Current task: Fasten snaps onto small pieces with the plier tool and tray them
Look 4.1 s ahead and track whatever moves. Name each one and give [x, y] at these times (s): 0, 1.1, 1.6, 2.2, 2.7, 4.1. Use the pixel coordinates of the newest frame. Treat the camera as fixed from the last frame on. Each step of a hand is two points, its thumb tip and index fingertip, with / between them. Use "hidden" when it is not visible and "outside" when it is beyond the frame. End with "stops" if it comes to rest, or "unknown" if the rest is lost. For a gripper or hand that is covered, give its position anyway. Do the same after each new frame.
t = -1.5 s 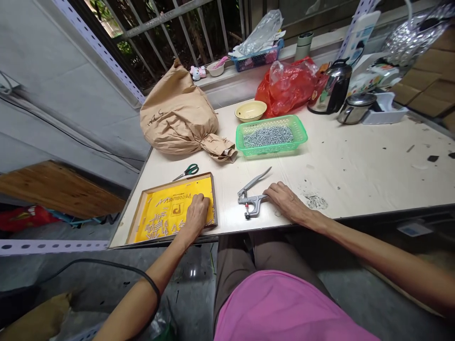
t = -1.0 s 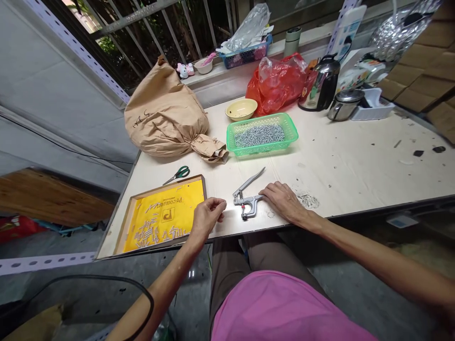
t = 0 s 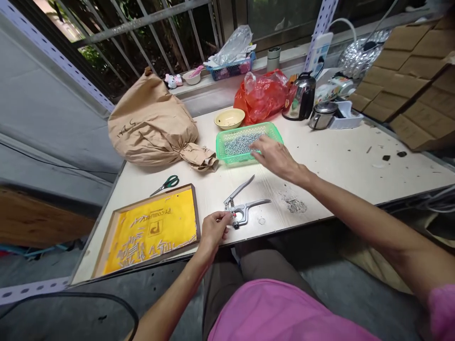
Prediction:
silver snap pliers: [242, 205] [244, 211] [247, 215] [249, 216] [263, 209] [235, 222]
left hand: [234, 213]/[232, 216] [245, 227]/[236, 235] [244, 228]/[237, 236] [241, 221]/[237, 225] [251, 208]/[250, 196] [258, 227]/[258, 217]
right hand: [253, 151]/[250, 150] [266, 209]/[261, 212] [262, 213]/[261, 209] [258, 215]/[256, 199] [256, 212]/[262, 203] [261, 207]/[256, 200]

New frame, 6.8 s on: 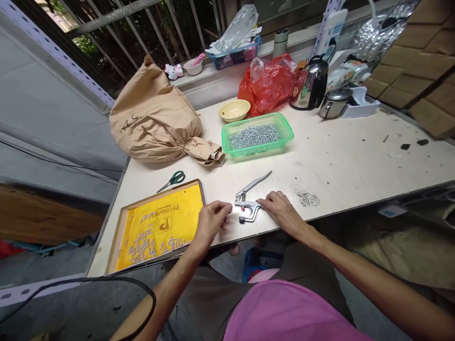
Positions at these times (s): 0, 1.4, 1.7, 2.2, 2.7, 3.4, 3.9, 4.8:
silver snap pliers: [249, 202] [248, 207] [247, 208] [246, 211] [245, 211] [256, 198] [263, 207] [247, 208]
left hand: [231, 207]/[231, 209] [245, 219]/[244, 225] [251, 220]/[245, 229] [248, 224]/[244, 233] [249, 222]/[244, 232] [254, 204]/[250, 190] [265, 211]/[260, 206] [178, 238]/[182, 240]
right hand: [263, 206]/[257, 204] [260, 208]/[256, 205] [261, 208]/[255, 206] [261, 216]/[249, 187] [260, 216]/[258, 194] [267, 209]/[266, 194] [267, 212]/[269, 207] [261, 209]/[259, 208]

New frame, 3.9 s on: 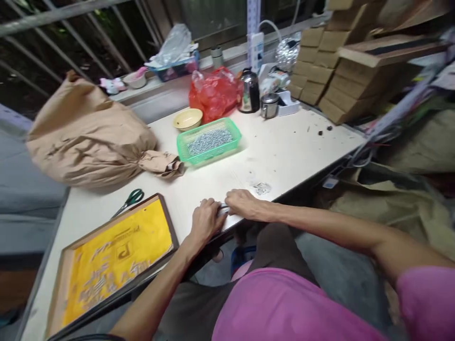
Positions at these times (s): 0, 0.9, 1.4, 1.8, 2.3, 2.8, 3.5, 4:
silver snap pliers: [223, 209] [210, 213] [213, 206] [212, 205] [212, 204] [211, 203] [214, 206] [216, 214]
small metal pin: hidden hidden [182, 234] [182, 234] [201, 215] [205, 216] [207, 220] [213, 227]
left hand: [225, 213]/[221, 209] [136, 268]/[142, 268] [157, 249]/[161, 253] [158, 249]/[163, 252] [206, 215]/[203, 218] [213, 212]/[205, 220] [212, 222]/[207, 227] [220, 227]/[213, 236]
right hand: [228, 212]/[229, 207] [221, 211]/[221, 211] [225, 206]/[224, 204] [225, 205]/[223, 203] [225, 202]/[222, 201] [226, 201]/[224, 203] [222, 195]/[221, 197] [216, 189]/[221, 189]

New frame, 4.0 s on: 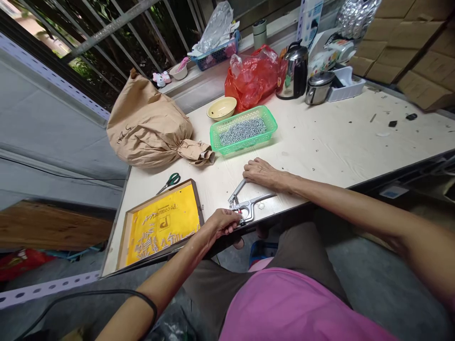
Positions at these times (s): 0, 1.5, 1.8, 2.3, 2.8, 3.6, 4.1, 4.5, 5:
silver snap pliers: [242, 203] [251, 200] [252, 201] [242, 204] [247, 202] [244, 207] [237, 210] [236, 201] [237, 199]
left hand: [245, 217]/[238, 223] [252, 206]/[252, 201] [252, 206]/[252, 205] [272, 221]/[270, 209] [278, 228]/[269, 210] [272, 242]/[268, 223] [166, 240]/[170, 243] [165, 233]/[164, 237] [234, 205]/[231, 209]
right hand: [245, 179]/[250, 179] [256, 205]/[258, 199] [254, 207]/[258, 203] [256, 182]/[257, 184] [232, 221]/[235, 222] [206, 201]/[207, 205] [223, 176]/[219, 168] [255, 204]/[252, 206] [255, 196]/[253, 197]

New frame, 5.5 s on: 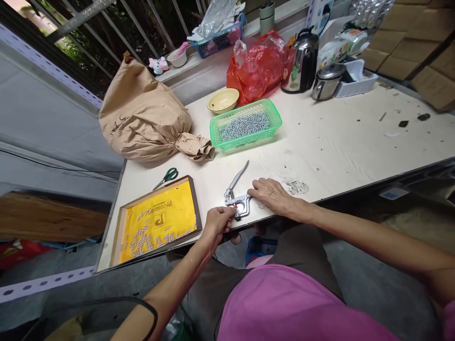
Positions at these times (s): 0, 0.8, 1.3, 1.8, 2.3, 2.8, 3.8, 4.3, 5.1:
silver snap pliers: [238, 197] [241, 201] [242, 202] [245, 203] [246, 202] [261, 199] [259, 204] [250, 200] [237, 196]
left hand: [239, 207]/[233, 215] [242, 213]/[237, 223] [242, 214]/[239, 223] [242, 214]/[239, 223] [243, 211]/[238, 211] [259, 206]/[259, 185] [259, 210]/[259, 204] [254, 208]/[255, 208] [166, 227]/[168, 228]
right hand: [256, 196]/[254, 198] [244, 177]/[240, 178] [252, 198]/[246, 180] [256, 204]/[248, 184] [258, 204]/[250, 188] [266, 207]/[263, 189] [266, 201]/[264, 193] [259, 183]/[259, 183] [256, 174]/[256, 177]

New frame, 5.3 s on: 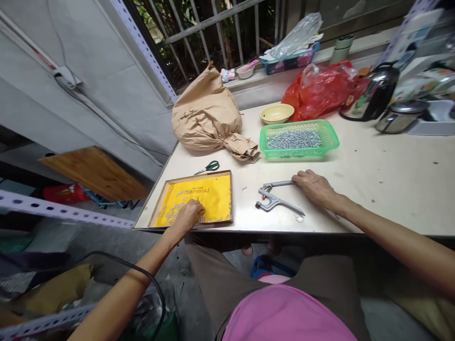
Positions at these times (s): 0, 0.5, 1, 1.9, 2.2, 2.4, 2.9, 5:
left hand: [203, 211]/[203, 217] [258, 192]/[255, 195] [270, 197]/[262, 204] [267, 205]/[263, 210] [265, 203]/[261, 209] [284, 211]/[282, 193] [285, 199]/[281, 198] [236, 157]/[234, 159]
right hand: [300, 182]/[298, 187] [285, 204]/[288, 204] [290, 202]/[289, 204] [289, 206]/[287, 184] [290, 204]/[292, 193] [290, 207]/[287, 194] [288, 196]/[290, 198] [320, 215]/[313, 211]

